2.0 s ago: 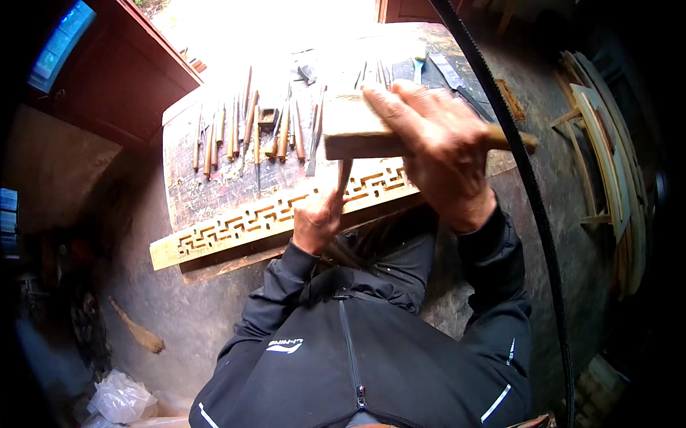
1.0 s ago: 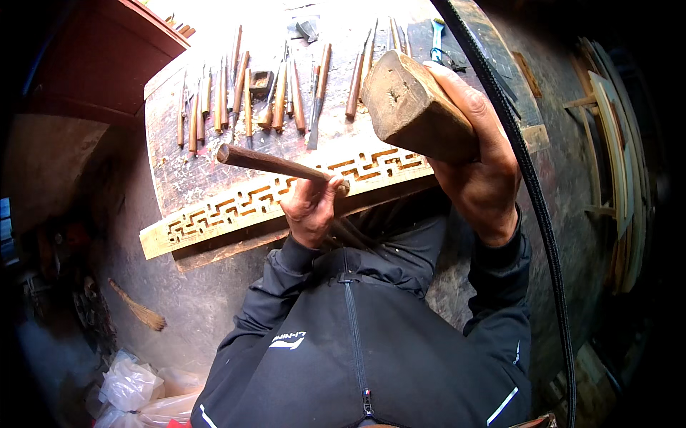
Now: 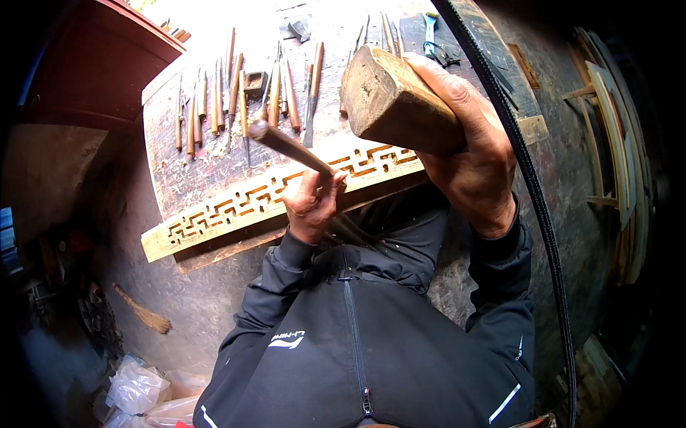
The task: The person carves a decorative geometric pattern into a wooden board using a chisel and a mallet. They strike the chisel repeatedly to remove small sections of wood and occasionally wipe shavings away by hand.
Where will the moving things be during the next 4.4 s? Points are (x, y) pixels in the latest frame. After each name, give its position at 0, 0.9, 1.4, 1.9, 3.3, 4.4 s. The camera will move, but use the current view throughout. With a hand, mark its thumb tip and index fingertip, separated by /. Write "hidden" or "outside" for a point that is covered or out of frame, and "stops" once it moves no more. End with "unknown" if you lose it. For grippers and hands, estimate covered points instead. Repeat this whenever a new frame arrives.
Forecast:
wooden-handled flat chisel: (302, 155) (362, 167) (268, 161) (255, 188) (433, 204) (417, 164)
wooden block mallet: (405, 104) (417, 125) (502, 116) (437, 156) (481, 181) (478, 189)
left hand: (337, 174)/(331, 169) (353, 181)/(348, 177) (313, 166)/(313, 165) (304, 184)/(295, 176) (420, 209)/(424, 181) (409, 179)/(404, 151)
right hand: (407, 129)/(417, 62) (411, 121)/(419, 71) (455, 128)/(489, 91) (413, 177)/(432, 144) (459, 197)/(476, 174) (454, 199)/(474, 172)

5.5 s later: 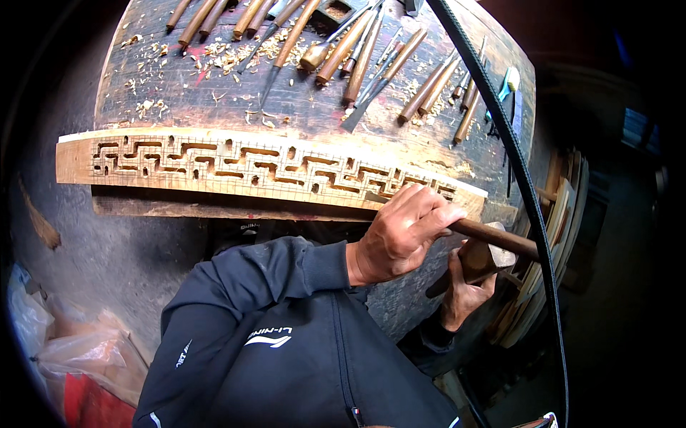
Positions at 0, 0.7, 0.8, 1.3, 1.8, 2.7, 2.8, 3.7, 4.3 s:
wooden-handled flat chisel: (459, 225) (447, 231) (451, 231) (448, 231) (446, 232) (445, 254) (440, 255) (294, 116) (314, 122)
wooden block mallet: (481, 255) (481, 256) (485, 256) (590, 323) (590, 355) (550, 289) (530, 282) (473, 250) (472, 238)
left hand: (440, 231)/(462, 210) (435, 237)/(460, 219) (436, 237)/(458, 220) (433, 231)/(444, 221) (428, 227)/(436, 214) (421, 243)/(442, 235) (418, 244)/(439, 238) (336, 164)/(339, 146) (344, 177)/(350, 165)
right hand: (452, 254)/(479, 241) (456, 255)/(478, 243) (474, 253)/(488, 236) (561, 288)/(609, 304) (564, 340)/(615, 311) (524, 264)/(550, 261) (507, 267)/(531, 259) (445, 247)/(467, 236) (439, 241)/(469, 223)

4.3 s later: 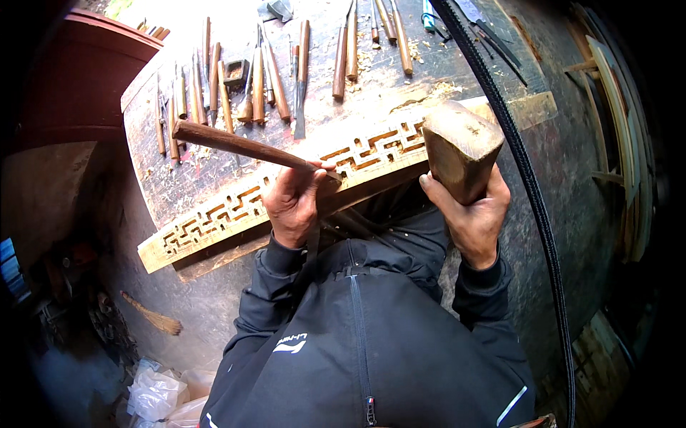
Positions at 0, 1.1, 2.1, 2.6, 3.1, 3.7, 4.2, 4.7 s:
wooden-handled flat chisel: (266, 153) (273, 162) (236, 157) (290, 160) (284, 158) (277, 162) (272, 153) (249, 170)
wooden block mallet: (462, 153) (216, 83) (348, 78) (330, 105) (322, 103) (246, 123) (268, 55) (339, 70)
left hand: (320, 174)/(316, 163) (317, 172)/(316, 160) (285, 160)/(284, 155) (318, 167)/(318, 163) (317, 170)/(322, 167) (318, 182)/(317, 165) (316, 166)/(321, 162) (304, 172)/(292, 163)
right hand: (423, 179)/(449, 140) (273, 83)/outside (369, 74)/outside (358, 113)/(337, 25) (356, 122)/(341, 27) (293, 100)/(237, 27) (349, 64)/outside (363, 86)/(336, 5)

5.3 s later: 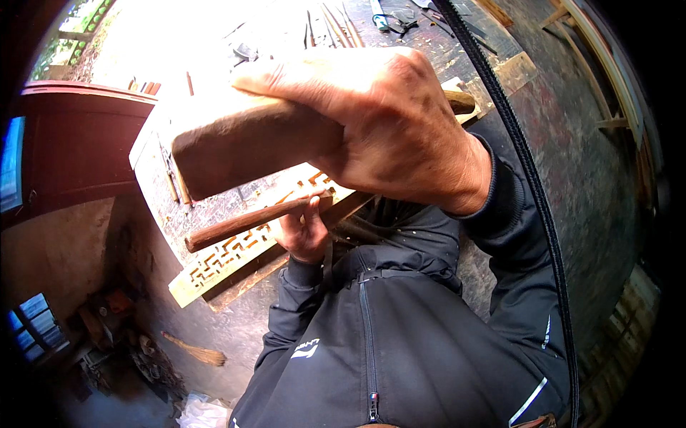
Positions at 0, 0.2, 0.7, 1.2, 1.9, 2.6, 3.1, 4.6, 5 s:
wooden-handled flat chisel: (266, 215) (273, 215) (282, 200) (246, 196) (261, 198) (285, 209) hidden (231, 202) (217, 224)
wooden block mallet: (263, 137) (251, 164) (202, 138) (369, 129) (381, 138) (326, 125) (228, 185) (342, 104) (375, 141)
left hand: (307, 201)/(301, 190) (317, 197)/(311, 191) (323, 193)/(320, 185) (295, 186)/(284, 182) (313, 186)/(299, 177) (326, 182)/(322, 178) (331, 182)/(316, 166) (269, 187)/(264, 184) (254, 209)/(249, 206)
right hand: (296, 127)/(248, 80) (271, 131)/(235, 112) (233, 119)/(190, 98) (374, 146)/(366, 99) (380, 155)/(380, 114) (354, 122)/(322, 75) (254, 164)/(230, 125) (373, 102)/(333, 58) (376, 156)/(376, 117)

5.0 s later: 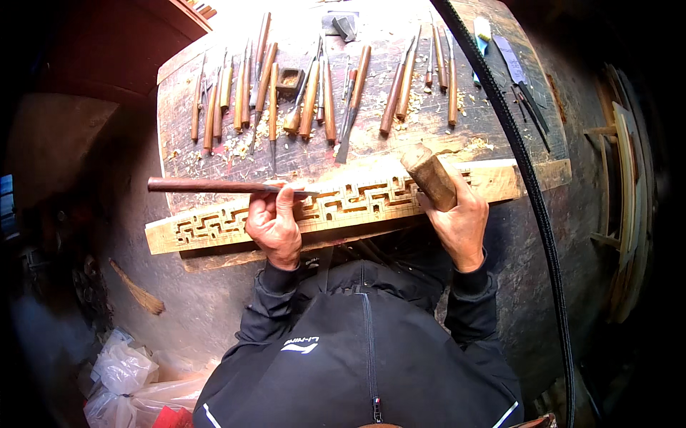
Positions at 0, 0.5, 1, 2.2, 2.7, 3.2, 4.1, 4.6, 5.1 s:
wooden-handled flat chisel: (238, 187) (260, 190) (270, 178) (263, 201) (240, 198) (240, 193) (246, 180) (245, 200) (250, 194)
left hand: (286, 188)/(280, 182) (315, 191)/(310, 183) (321, 187)/(319, 179) (316, 201)/(306, 188) (285, 200)/(267, 189) (290, 200)/(276, 187) (305, 192)/(289, 184) (306, 195)/(291, 189) (310, 195)/(297, 190)

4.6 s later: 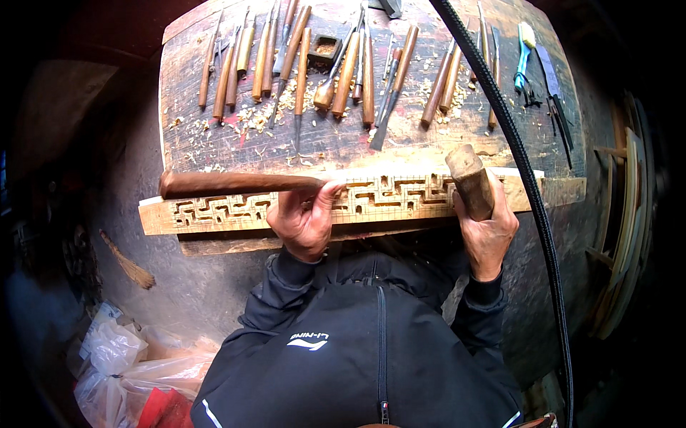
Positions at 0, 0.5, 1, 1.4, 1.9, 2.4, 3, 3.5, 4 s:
wooden-handled flat chisel: (263, 183) (268, 175) (317, 190) (319, 171) (269, 164) (271, 186) (284, 200) (279, 181) (275, 163)
wooden block mallet: (472, 184) (471, 184) (430, 148) (467, 123) (494, 162) (484, 186) (472, 187) (435, 179) (479, 175)
left hand: (334, 183)/(318, 174) (338, 183)/(324, 175) (350, 182)/(342, 179) (345, 180)/(339, 175) (329, 175)/(322, 170) (338, 187)/(331, 178) (352, 186)/(343, 179) (342, 191)/(350, 178) (325, 174)/(318, 161)
right hand: (457, 193)/(484, 166) (456, 198)/(484, 165) (459, 157)/(482, 83) (457, 134)/(489, 26) (462, 178)/(506, 127) (452, 202)/(492, 158) (453, 200)/(493, 150) (472, 194)/(521, 108) (501, 191)/(553, 128)

